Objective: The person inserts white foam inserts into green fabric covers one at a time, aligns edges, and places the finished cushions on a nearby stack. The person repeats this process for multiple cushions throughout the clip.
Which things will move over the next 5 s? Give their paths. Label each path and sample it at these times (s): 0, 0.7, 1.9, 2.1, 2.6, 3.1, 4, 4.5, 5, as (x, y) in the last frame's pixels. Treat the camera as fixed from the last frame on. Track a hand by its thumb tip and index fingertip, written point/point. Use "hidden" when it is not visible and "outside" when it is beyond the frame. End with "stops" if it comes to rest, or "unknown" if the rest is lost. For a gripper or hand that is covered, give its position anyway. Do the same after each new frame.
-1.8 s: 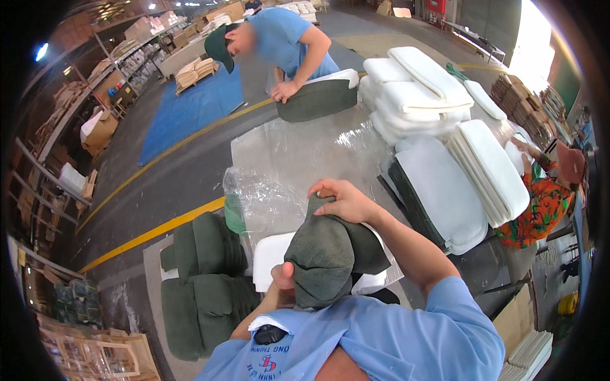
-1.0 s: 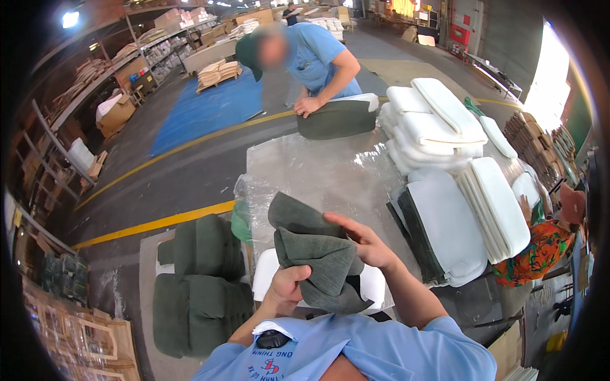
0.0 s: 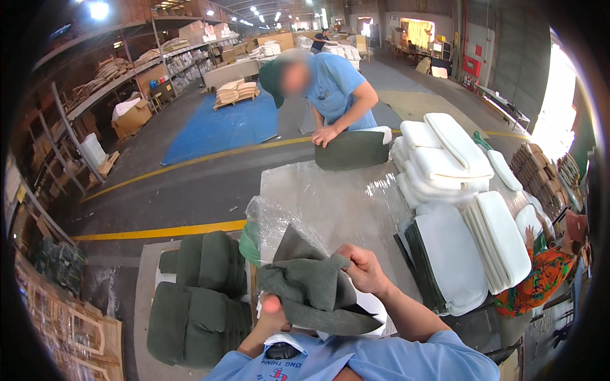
green fabric cover: (310, 284) (336, 273) (369, 245) (368, 234) (359, 246) (352, 260) (362, 290) (365, 290) (358, 296)
left hand: (279, 297)/(314, 268) (288, 254)/(309, 251) (341, 297)/(332, 290) (345, 287)/(348, 288) (352, 247)/(353, 236) (351, 257)/(326, 225) (337, 266)/(345, 253) (347, 288)/(360, 283) (336, 277)/(348, 270)
right hand: (339, 262)/(335, 262) (375, 259)/(371, 254) (394, 227)/(390, 226) (398, 229)/(394, 228) (399, 284)/(437, 262) (362, 269)/(363, 259) (377, 252)/(375, 245) (366, 252)/(367, 250) (360, 253)/(359, 257)

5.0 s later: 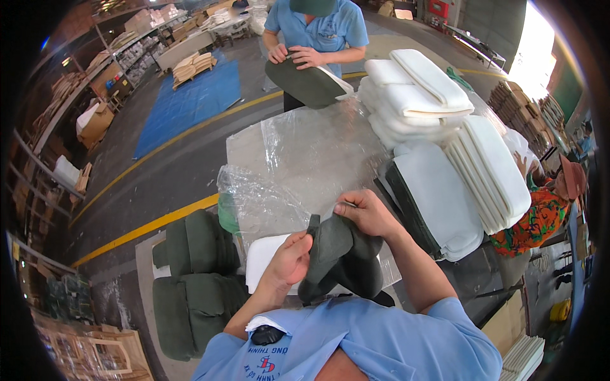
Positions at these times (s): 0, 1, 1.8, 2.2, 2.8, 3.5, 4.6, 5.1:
green fabric cover: (341, 257) (330, 248) (309, 251) (270, 236) (261, 217) (277, 213) (265, 230) (278, 258)
left hand: (312, 240)/(325, 230) (309, 244)/(319, 223) (280, 255)/(291, 230) (247, 216)/(258, 201) (206, 209)/(226, 184) (302, 241)/(299, 207) (278, 239)/(278, 222) (275, 261)/(280, 243)
right hand: (335, 208)/(336, 213) (339, 213)/(340, 208) (334, 196)/(336, 183) (309, 241)/(319, 226) (309, 259)/(315, 246) (299, 218)/(297, 211) (274, 261)/(268, 254) (309, 233)/(307, 227)

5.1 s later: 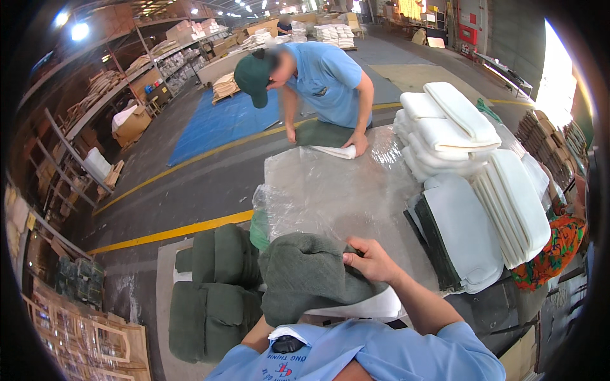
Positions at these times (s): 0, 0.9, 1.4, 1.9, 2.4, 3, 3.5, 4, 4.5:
green fabric cover: (310, 274) (322, 271) (336, 257) (339, 261) (326, 258) (324, 267) (332, 266) (330, 290) (326, 286)
left hand: (306, 277)/(313, 261) (301, 292)/(307, 275) (282, 261)/(308, 243) (294, 242)/(318, 241) (311, 251)/(333, 236) (298, 269)/(308, 250) (314, 255)/(324, 237) (316, 270)/(328, 253) (318, 274)/(331, 258)
right hand: (342, 254)/(340, 249) (356, 248)/(346, 239) (378, 243)/(375, 241) (378, 244)/(379, 236) (365, 238)/(364, 231) (360, 250)/(364, 267) (345, 218)/(343, 236) (345, 237)/(343, 251) (382, 241)/(369, 262)

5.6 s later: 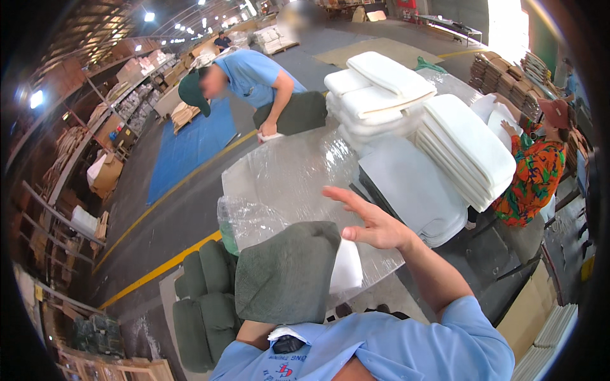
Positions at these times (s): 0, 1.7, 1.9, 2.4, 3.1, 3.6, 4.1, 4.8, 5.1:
green fabric cover: (288, 271) (454, 178) (429, 183) (407, 195) stops
white foam insert: (343, 267) (343, 267) (343, 267) (300, 268) (296, 269) (304, 269) (309, 282) (318, 271) (323, 283)
left hand: (290, 238)/(299, 220) (329, 297)/(330, 287) (266, 287)/(264, 279) (250, 263)/(253, 263) (231, 278)/(242, 281) (300, 297)/(298, 273) (299, 304)/(306, 285) (310, 274)/(316, 269) (353, 257)/(345, 270)
right hand: (342, 227)/(328, 199) (463, 94)/(454, 99) (394, 119)/(398, 118) (367, 227)/(371, 229) (374, 239)/(363, 248) (377, 240)/(364, 245) (342, 277)/(354, 269) (396, 186)/(398, 181) (381, 253)/(384, 260)

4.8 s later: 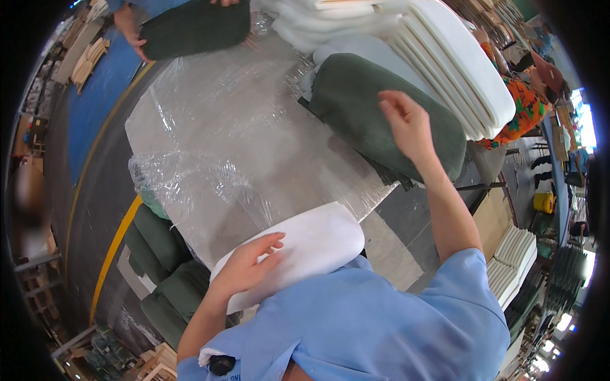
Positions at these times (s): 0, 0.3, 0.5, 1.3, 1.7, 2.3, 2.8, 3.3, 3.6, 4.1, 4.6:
white foam insert: (291, 252) (295, 253) (291, 253) (289, 256) (292, 256) (293, 256) (284, 256) (277, 254) (281, 258) (274, 263) (281, 260)
left hand: (280, 257)/(283, 241) (325, 210)/(314, 223) (339, 218)/(326, 228) (331, 225)/(328, 226) (277, 219)/(279, 216) (267, 224)/(267, 220) (180, 233)/(184, 232) (161, 204)/(161, 201) (164, 200)/(164, 196) (157, 228)/(154, 215) (208, 287)/(206, 272)
right hand: (377, 110)/(377, 100) (357, 195)/(357, 196) (341, 220)/(343, 216) (341, 229)/(348, 211) (341, 229)/(349, 212) (343, 226)/(351, 211) (357, 208)/(358, 186) (330, 270)/(309, 250) (343, 268)/(314, 251) (339, 270)/(308, 250) (340, 165)/(331, 147)

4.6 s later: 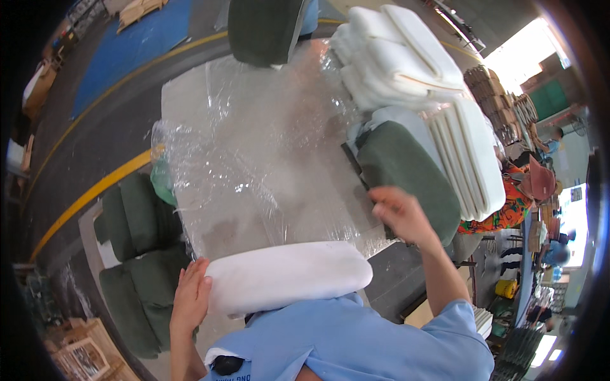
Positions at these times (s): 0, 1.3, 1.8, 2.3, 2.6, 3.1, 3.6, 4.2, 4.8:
green fabric cover: (410, 176) (355, 164) (325, 170) (318, 189) (322, 194) (370, 238) (331, 223) (317, 231) (263, 252)
white foam insert: (288, 276) (285, 302) stops
left hand: (211, 280)/(209, 264) (307, 197)/(308, 188) (262, 201)/(265, 208) (254, 239)/(291, 195) (270, 249)/(307, 198) (271, 269)/(284, 251) (243, 267)/(253, 266) (247, 296)/(256, 279) (212, 290)/(207, 282)
right hand: (378, 211)/(374, 195) (420, 143)/(414, 130) (377, 161)/(374, 156) (369, 189)/(355, 166) (358, 212)/(348, 201) (392, 211)/(380, 211) (253, 254)/(255, 248) (226, 278)/(233, 281) (204, 273)/(206, 273)

